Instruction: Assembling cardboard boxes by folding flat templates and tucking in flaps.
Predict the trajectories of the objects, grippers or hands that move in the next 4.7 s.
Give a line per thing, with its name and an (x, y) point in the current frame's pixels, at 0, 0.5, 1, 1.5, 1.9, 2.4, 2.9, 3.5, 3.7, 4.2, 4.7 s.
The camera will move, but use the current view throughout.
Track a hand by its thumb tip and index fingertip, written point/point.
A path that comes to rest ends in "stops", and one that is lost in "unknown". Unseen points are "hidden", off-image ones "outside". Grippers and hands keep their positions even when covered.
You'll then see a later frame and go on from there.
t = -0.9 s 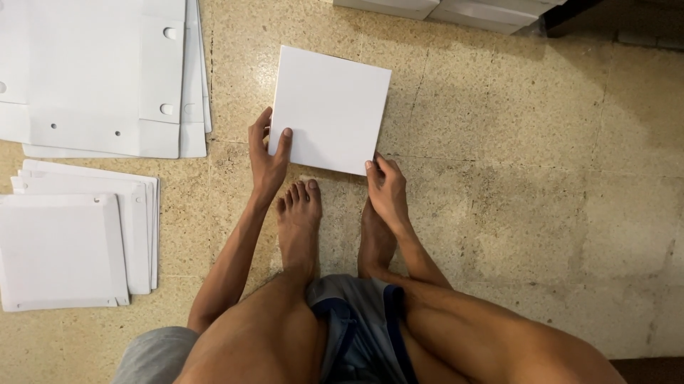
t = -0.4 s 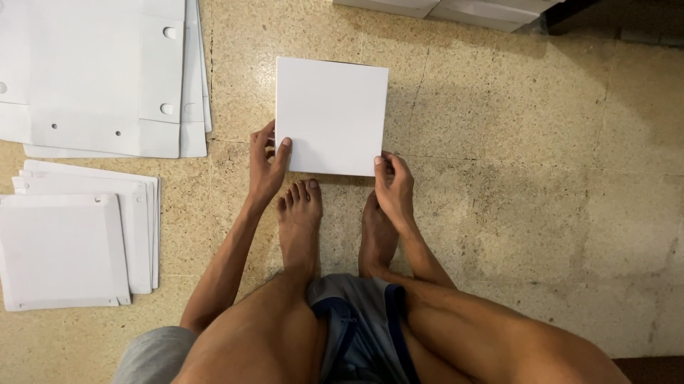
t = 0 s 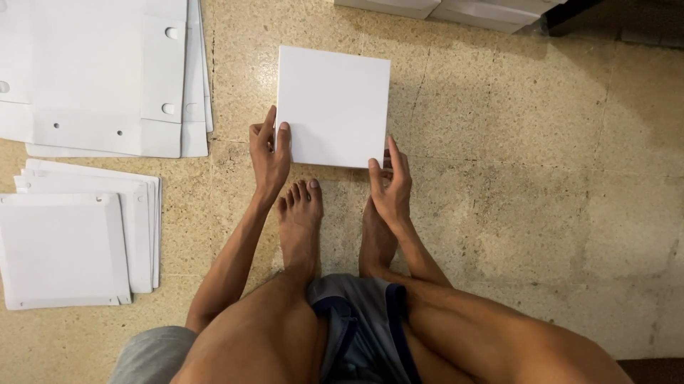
white square cardboard box: (332, 107) (335, 99) (334, 103) (333, 104) (331, 105) (334, 101) (336, 102) (352, 131) (353, 132) stops
left hand: (283, 124)/(273, 108) (283, 118)/(275, 96) (285, 120)/(281, 120) (283, 137)/(274, 146) (292, 146)/(276, 149) (291, 143)/(277, 143) (287, 107)/(275, 103) (326, 84)/(318, 82) (330, 85)/(319, 86) (331, 83)/(325, 87) (328, 83)/(328, 86)
right hand: (371, 162)/(389, 137) (368, 163)/(386, 135) (378, 161)/(381, 148) (381, 163)/(378, 166) (375, 156)/(375, 163) (381, 153)/(377, 166) (386, 137)/(384, 144) (394, 93)/(402, 87) (398, 96)/(404, 93) (402, 96)/(409, 91) (406, 94)/(418, 78)

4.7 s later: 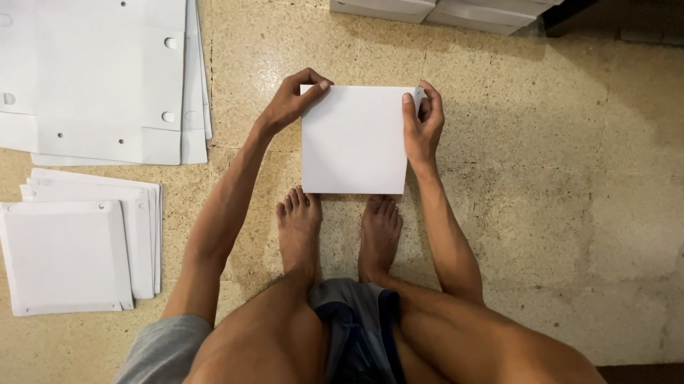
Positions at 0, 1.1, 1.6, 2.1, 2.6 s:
left hand: (327, 88)/(328, 91) (327, 89)/(319, 88) (333, 84)/(326, 88) (339, 90)/(324, 84) (323, 122)/(312, 94)
right hand: (405, 98)/(417, 81) (410, 86)/(408, 100) (412, 87)/(411, 98) (405, 99)/(402, 95) (417, 108)/(414, 93)

